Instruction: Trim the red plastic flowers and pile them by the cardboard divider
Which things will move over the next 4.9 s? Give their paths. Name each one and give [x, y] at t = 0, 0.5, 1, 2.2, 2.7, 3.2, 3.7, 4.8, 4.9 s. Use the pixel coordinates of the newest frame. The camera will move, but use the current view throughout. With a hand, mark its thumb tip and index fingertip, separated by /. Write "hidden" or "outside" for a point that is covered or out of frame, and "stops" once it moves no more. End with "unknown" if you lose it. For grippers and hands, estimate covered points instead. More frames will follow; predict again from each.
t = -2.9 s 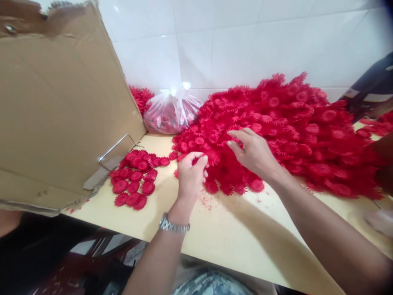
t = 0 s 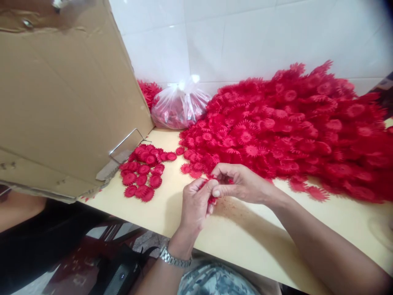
stack of red plastic flowers: [211, 197] [214, 190] [210, 193] [202, 192] [209, 190] [206, 191] [204, 191] [206, 201] [207, 203]
left hand: [215, 177]/[212, 190] [215, 182]/[215, 186] [210, 183]/[211, 190] [206, 182]/[207, 179] [216, 182]/[214, 187] unknown
right hand: [211, 192]/[215, 188] [214, 178]/[213, 182] [216, 184]/[221, 183] [213, 173]/[216, 172] [215, 168]/[221, 181] [237, 136]/[235, 127] [219, 180]/[215, 181] [232, 161]/[228, 160] [224, 173]/[221, 174]

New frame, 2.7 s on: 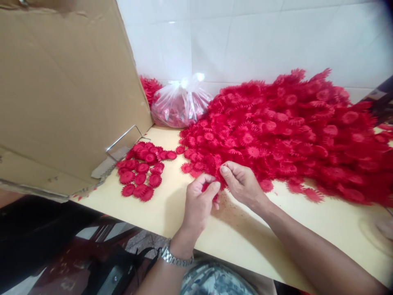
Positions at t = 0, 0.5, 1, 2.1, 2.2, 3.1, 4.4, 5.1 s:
stack of red plastic flowers: [212, 191] [209, 191] [206, 192] [209, 202] [210, 204] [204, 200] [214, 212] [207, 205]
right hand: [219, 168]/[224, 182] [240, 137]/[238, 129] [223, 180]/[218, 182] [235, 162]/[231, 161] [228, 173]/[225, 175] [244, 145]/[238, 143] [228, 173]/[229, 180] [223, 179]/[219, 179]

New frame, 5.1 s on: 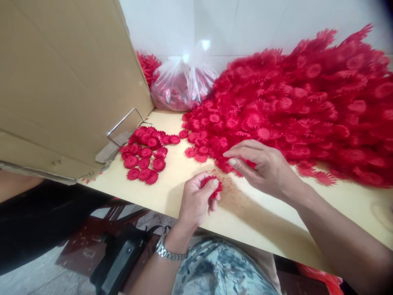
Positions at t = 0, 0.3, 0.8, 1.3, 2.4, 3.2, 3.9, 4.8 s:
stack of red plastic flowers: [212, 187] [212, 197] [211, 197] [216, 188] [216, 183] [219, 182] [221, 182] [215, 182]
left hand: [219, 178]/[215, 186] [218, 176]/[214, 193] [217, 175]/[212, 193] [218, 169]/[221, 179] [218, 182]/[220, 173] [215, 175]/[220, 176] [218, 175]/[226, 176] [209, 175]/[211, 182]
right hand: [230, 160]/[225, 161] [215, 188]/[216, 185] [252, 137]/[248, 144] [229, 167]/[230, 168] [286, 116]/[269, 114] [229, 166]/[220, 172] [219, 179]/[222, 182] [285, 100]/[271, 98]

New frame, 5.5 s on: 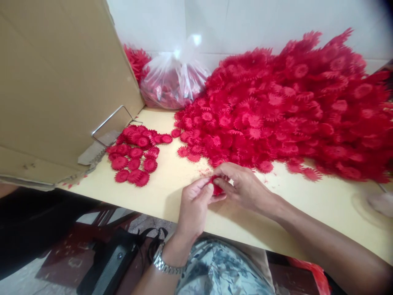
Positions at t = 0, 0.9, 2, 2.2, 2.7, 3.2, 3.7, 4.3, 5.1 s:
stack of red plastic flowers: [216, 186] [209, 198] [216, 199] [208, 201] [202, 190] [210, 191] [211, 194] [212, 195] [188, 185]
red plastic flower: hidden hidden [222, 183] [241, 164] [236, 176] [231, 180] [228, 180] [230, 187] [246, 180]
left hand: [219, 182]/[222, 180] [210, 180]/[211, 194] [215, 187]/[215, 204] [210, 189]/[209, 206] [210, 184]/[205, 184] [222, 185]/[219, 195] [216, 181]/[215, 193] [229, 192]/[225, 197] [197, 181]/[193, 181]
right hand: [218, 179]/[214, 182] [212, 188]/[216, 191] [218, 186]/[225, 194] [232, 169]/[236, 175] [227, 177]/[237, 185] [225, 186]/[229, 193] [228, 183]/[223, 194] [225, 195]/[233, 198] [241, 183]/[246, 193]

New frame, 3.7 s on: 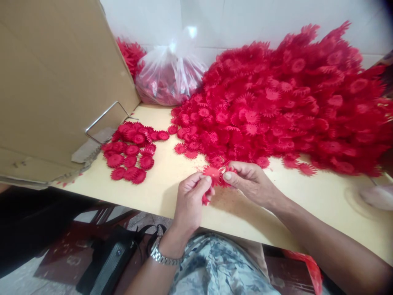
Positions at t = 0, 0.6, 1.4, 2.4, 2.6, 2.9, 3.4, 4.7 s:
stack of red plastic flowers: [207, 190] [208, 191] [184, 181] [223, 200] [223, 200] [223, 201] [221, 203] [205, 178]
red plastic flower: [223, 176] [226, 182] [241, 175] [227, 181] [226, 183] [241, 181] [246, 180] [224, 176]
left hand: [212, 177]/[211, 189] [224, 188]/[221, 193] [193, 178]/[189, 178] [219, 183]/[220, 188] [215, 184]/[217, 187] [221, 200]/[216, 197] [212, 198]/[215, 205] [215, 168]/[214, 178]
right hand: [223, 179]/[219, 190] [220, 191]/[228, 194] [236, 179]/[241, 188] [227, 180]/[231, 185] [231, 180]/[238, 190] [241, 177]/[247, 187] [248, 175]/[254, 186] [223, 173]/[223, 172]

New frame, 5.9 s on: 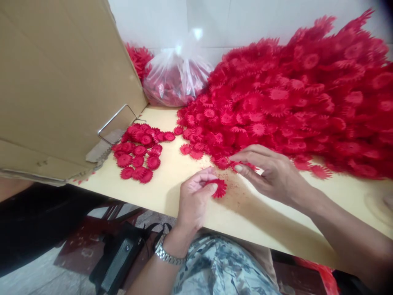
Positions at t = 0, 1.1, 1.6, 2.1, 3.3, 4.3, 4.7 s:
stack of red plastic flowers: [217, 188] [217, 200] [217, 186] [214, 195] [215, 192] [114, 165] hidden
left hand: [218, 185]/[216, 178] [219, 176]/[216, 194] [221, 181]/[222, 183] [216, 175]/[219, 189] [215, 180]/[213, 198] [122, 158]/[129, 156] [143, 180]/[140, 172]
right hand: [238, 166]/[229, 163] [221, 188]/[223, 191] [255, 102]/[249, 97] [217, 187]/[221, 192] [229, 166]/[236, 174] [208, 157]/[207, 159] [153, 166]/[152, 168]

